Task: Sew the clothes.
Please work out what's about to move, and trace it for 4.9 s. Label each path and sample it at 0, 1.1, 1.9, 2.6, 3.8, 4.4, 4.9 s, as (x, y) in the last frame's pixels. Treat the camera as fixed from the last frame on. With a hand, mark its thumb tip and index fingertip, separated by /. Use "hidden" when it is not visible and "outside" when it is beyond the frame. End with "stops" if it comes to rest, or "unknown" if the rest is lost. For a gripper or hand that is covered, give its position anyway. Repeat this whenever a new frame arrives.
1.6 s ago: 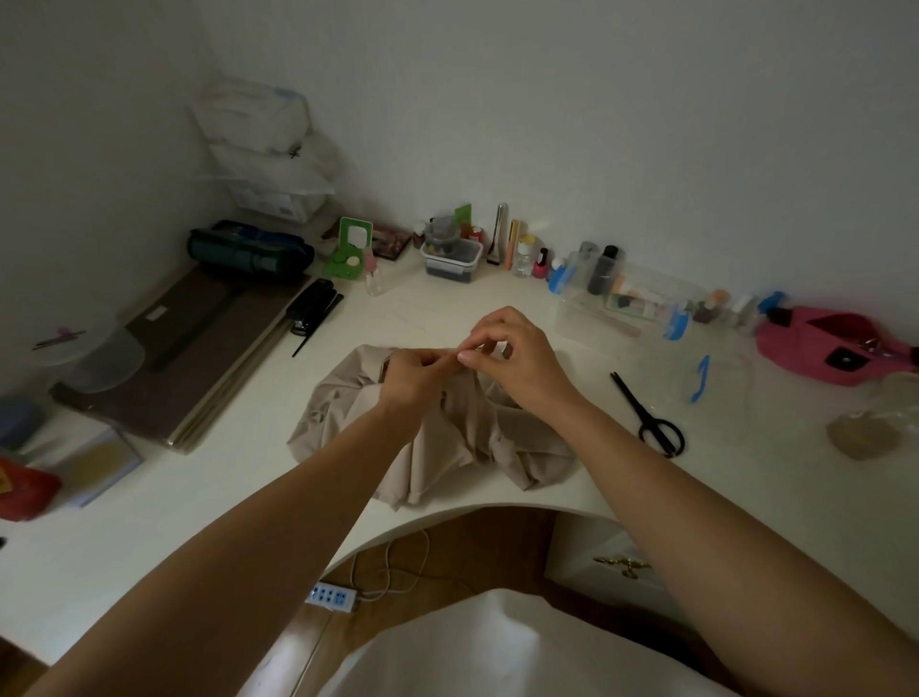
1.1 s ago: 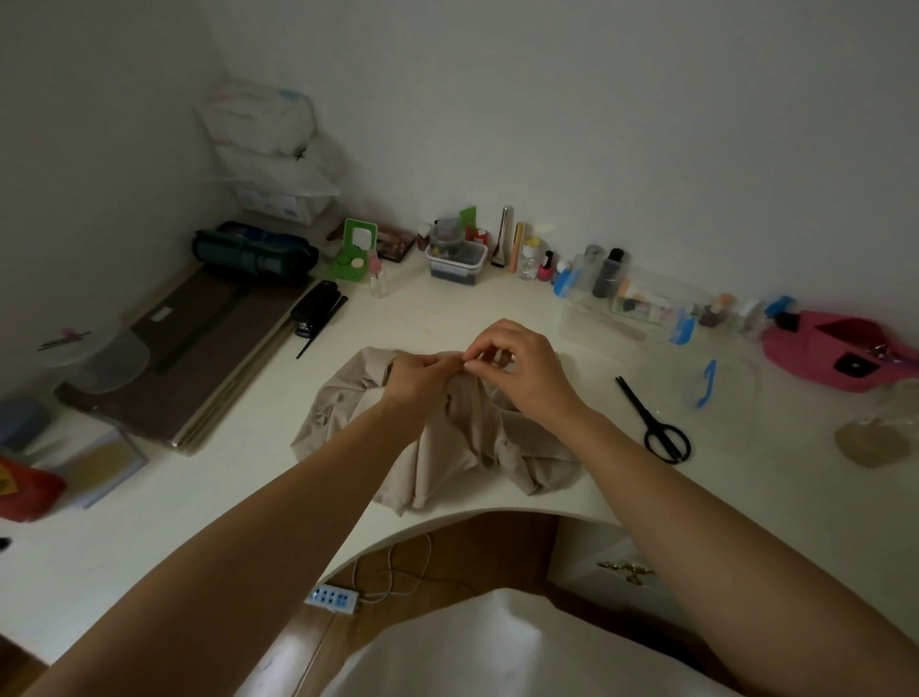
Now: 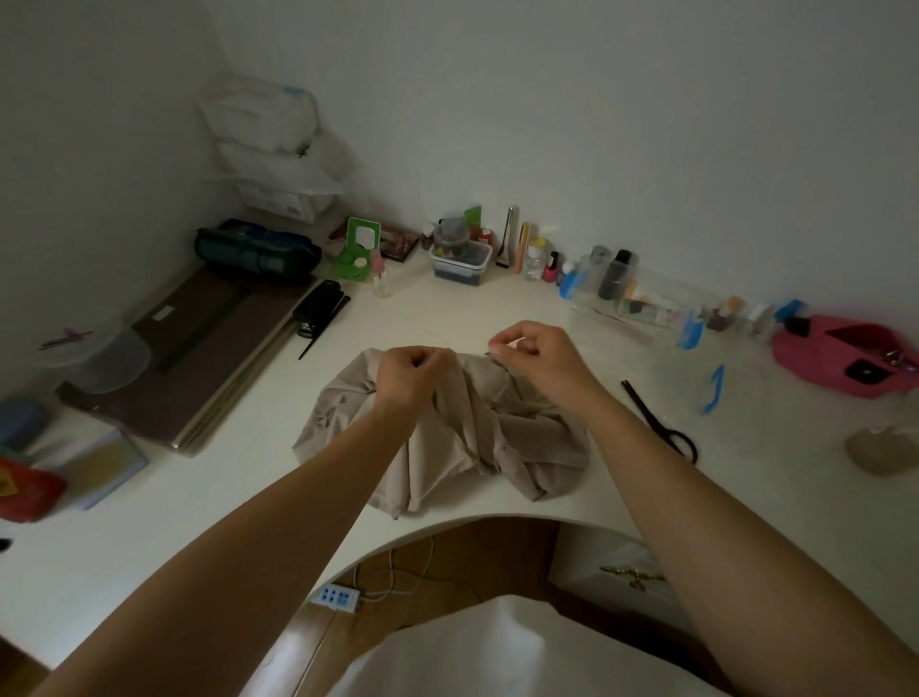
sewing needle with thread: (490, 349) (609, 320) (477, 349) (482, 337) (489, 347) (506, 353) (496, 358)
left hand: (444, 352)/(445, 365) (425, 350)/(429, 355) (429, 354)/(432, 360) (453, 353)/(456, 358) (397, 397)/(403, 386) (456, 384)/(454, 387) (443, 380)/(452, 384)
right hand: (489, 347)/(488, 343) (603, 319)/(603, 320) (469, 359)/(468, 373) (461, 352)/(458, 360) (483, 360)/(493, 375) (492, 367)/(492, 379) (485, 371)/(484, 378)

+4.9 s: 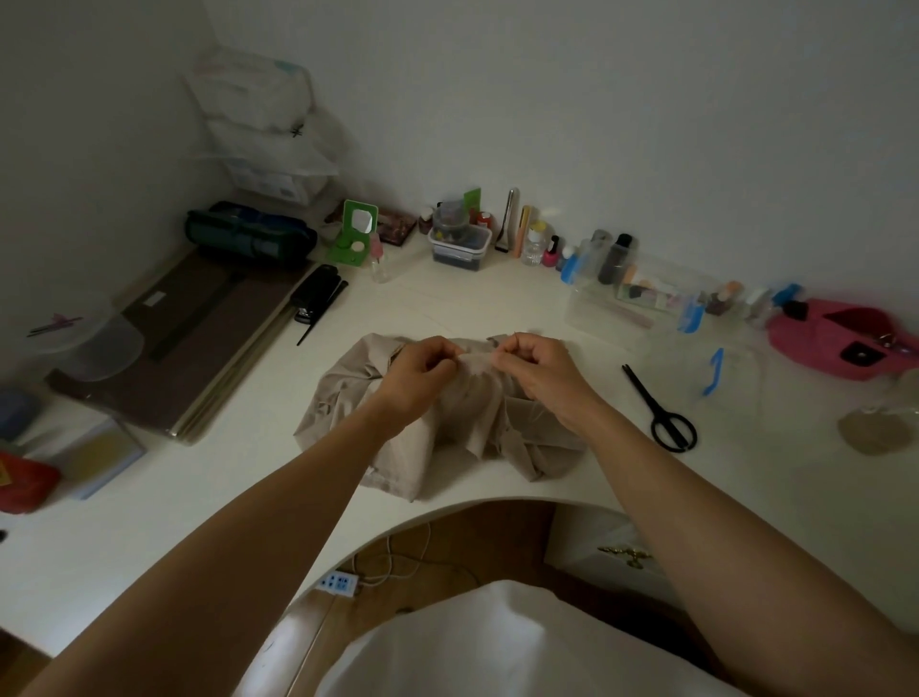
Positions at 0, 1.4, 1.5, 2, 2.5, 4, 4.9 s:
sewing needle with thread: (504, 342) (514, 341) (524, 329) (487, 350) (467, 355) stops
left hand: (450, 364)/(459, 368) (474, 361)/(474, 366) (472, 358)/(472, 363) (462, 355)/(464, 359) (454, 353)/(457, 357) stops
right hand: (493, 355)/(491, 361) (510, 351)/(495, 346) (523, 344)/(503, 338) (501, 358)/(485, 355) (495, 360)/(475, 357) (481, 366)/(470, 365) (493, 364)/(470, 362)

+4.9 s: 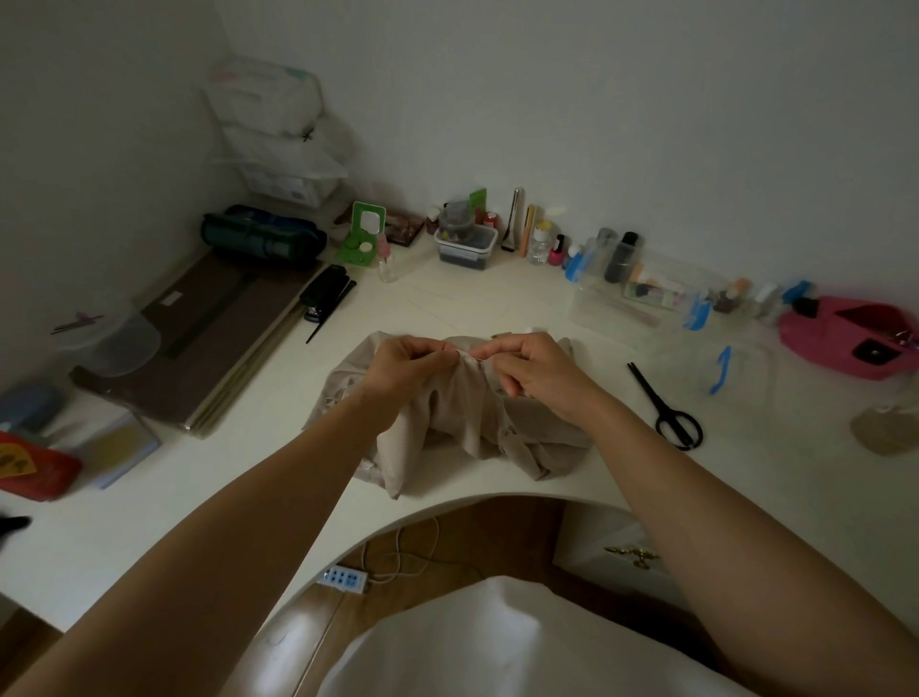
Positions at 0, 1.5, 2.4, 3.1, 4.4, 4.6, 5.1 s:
left hand: (454, 353)/(457, 354) (464, 352)/(463, 359) (461, 348)/(464, 349) (460, 347)/(457, 353) (466, 355)/(473, 371) (473, 356)/(485, 373) (478, 356)/(477, 370)
right hand: (492, 359)/(469, 356) (503, 356)/(482, 357) (500, 353)/(480, 351) (497, 348)/(474, 349) (485, 359)/(478, 356) (475, 350)/(470, 345) (471, 347)/(475, 347)

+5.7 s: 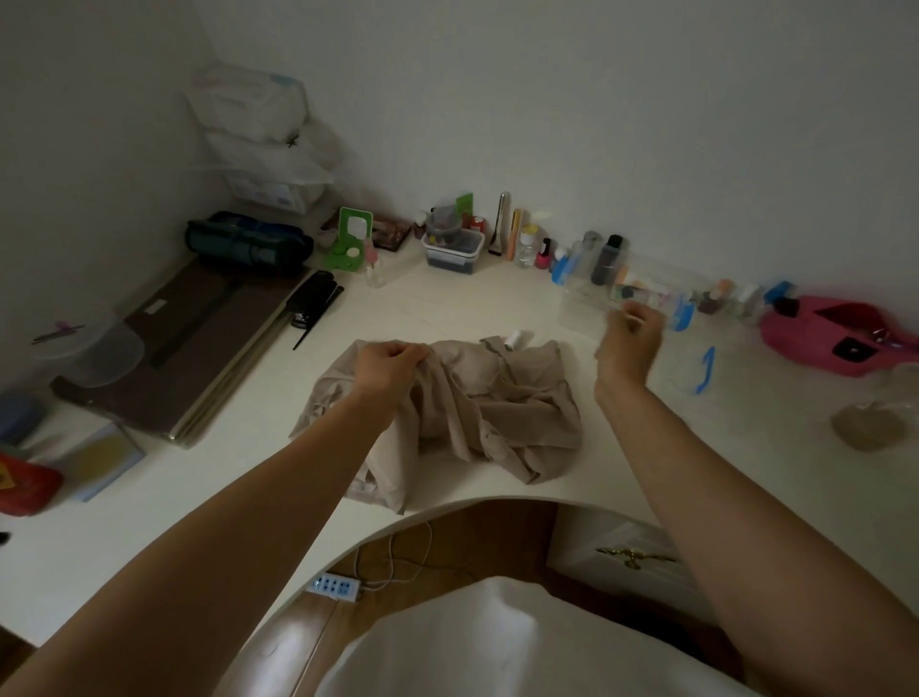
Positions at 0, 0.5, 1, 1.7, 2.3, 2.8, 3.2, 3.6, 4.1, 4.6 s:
sewing needle with thread: (620, 312) (447, 344) (553, 313) (635, 342) (481, 344) (492, 345) (503, 343) (486, 351) (501, 342) (476, 331)
left hand: (422, 345)/(429, 353) (439, 346)/(442, 355) (428, 347)/(430, 355) (411, 342)/(415, 345) (431, 345)/(436, 351) (422, 337)/(426, 342) (409, 335)/(413, 338) (421, 335)/(425, 341) (414, 340)/(416, 345) (443, 342)/(446, 349)
right hand: (612, 317)/(618, 306) (448, 347)/(445, 343) (548, 307)/(544, 310) (626, 344)/(622, 345) (452, 355)/(462, 368) (474, 365)/(478, 375) (495, 346)/(492, 366) (472, 360)/(465, 352) (485, 351)/(482, 363) (467, 333)/(450, 324)

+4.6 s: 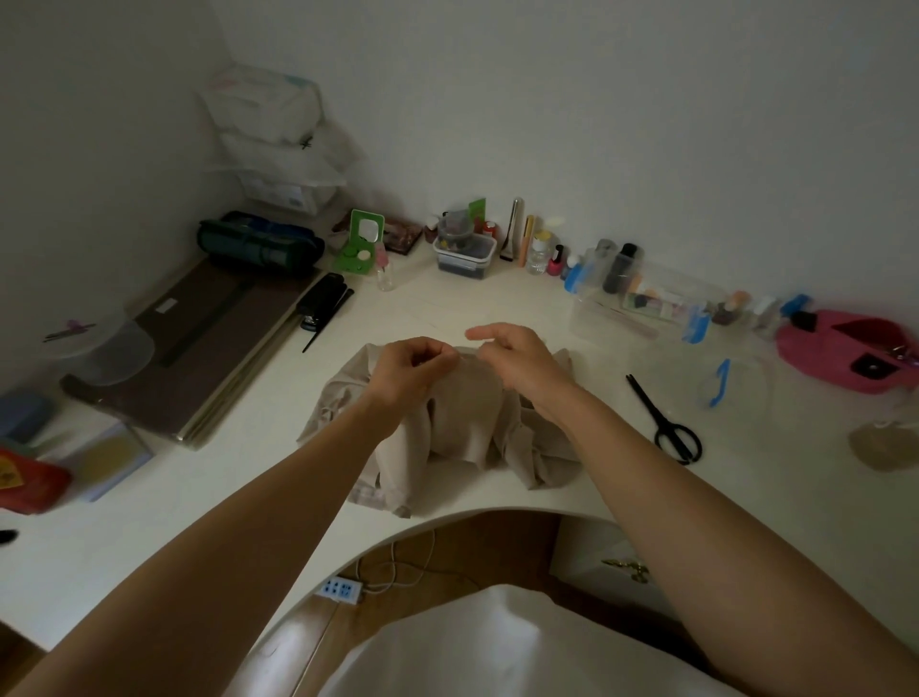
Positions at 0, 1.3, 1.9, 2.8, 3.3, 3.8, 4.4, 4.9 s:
sewing needle with thread: (488, 341) (516, 344) (516, 346) (518, 348) (517, 350) (502, 351) (476, 359) (477, 360)
left hand: (455, 351)/(458, 358) (460, 380)/(447, 374) (433, 363)/(437, 373) (472, 359)/(468, 363) (472, 362)/(473, 365) (462, 357)/(465, 362) stops
right hand: (479, 343)/(462, 333) (481, 363)/(479, 362) (483, 361)/(483, 362) (484, 365)/(482, 363) (486, 365)/(484, 367) (513, 353)/(498, 351) (495, 366)/(478, 361) (495, 364)/(479, 363)

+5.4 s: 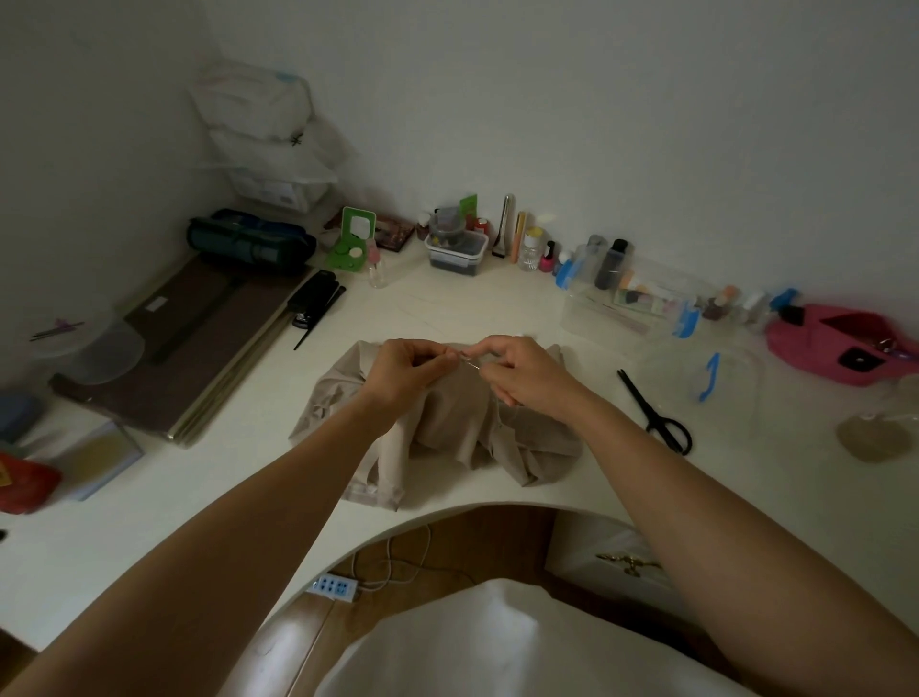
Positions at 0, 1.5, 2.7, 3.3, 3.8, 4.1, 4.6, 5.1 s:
right hand: (481, 365)/(460, 357) (482, 362)/(464, 361) (481, 355)/(468, 355) (488, 358)/(467, 357) (487, 358)/(467, 356) (483, 357)/(469, 360) (478, 347)/(470, 349) (464, 342)/(472, 343)

